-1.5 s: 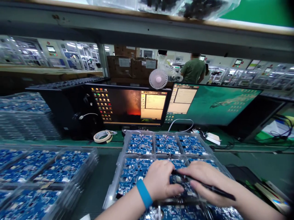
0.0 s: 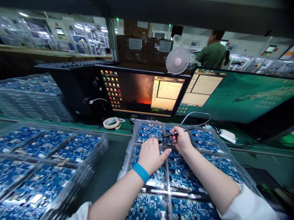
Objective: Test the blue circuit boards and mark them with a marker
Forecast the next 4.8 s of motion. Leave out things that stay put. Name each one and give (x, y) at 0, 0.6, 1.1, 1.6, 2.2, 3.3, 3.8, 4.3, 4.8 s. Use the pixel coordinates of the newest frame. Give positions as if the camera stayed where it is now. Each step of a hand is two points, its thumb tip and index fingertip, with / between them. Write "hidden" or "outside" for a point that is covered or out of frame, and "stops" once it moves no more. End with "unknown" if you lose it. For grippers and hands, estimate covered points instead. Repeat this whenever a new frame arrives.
black marker pen: (175, 133) (174, 134) (172, 143) (165, 134) (168, 135) (162, 131) (163, 130) (163, 131) (186, 159)
thin white test cable with connector: hidden hidden hidden (157, 126) (146, 127) (171, 145) (170, 143) (169, 144) (165, 141)
left hand: (171, 149)/(159, 146) (169, 148)/(158, 145) (173, 154)/(163, 150) (168, 149)/(157, 139) (171, 152)/(159, 143) (167, 144)/(157, 137) (167, 145)/(158, 137) (167, 145)/(158, 138) (185, 177)/(176, 157)
right hand: (174, 127)/(172, 133) (172, 130)/(169, 135) (163, 140)/(155, 143) (161, 131)/(159, 129) (152, 123)/(152, 125) (187, 153)/(189, 159) (187, 152)/(188, 157) (183, 153)/(186, 159) (258, 167)/(257, 165)

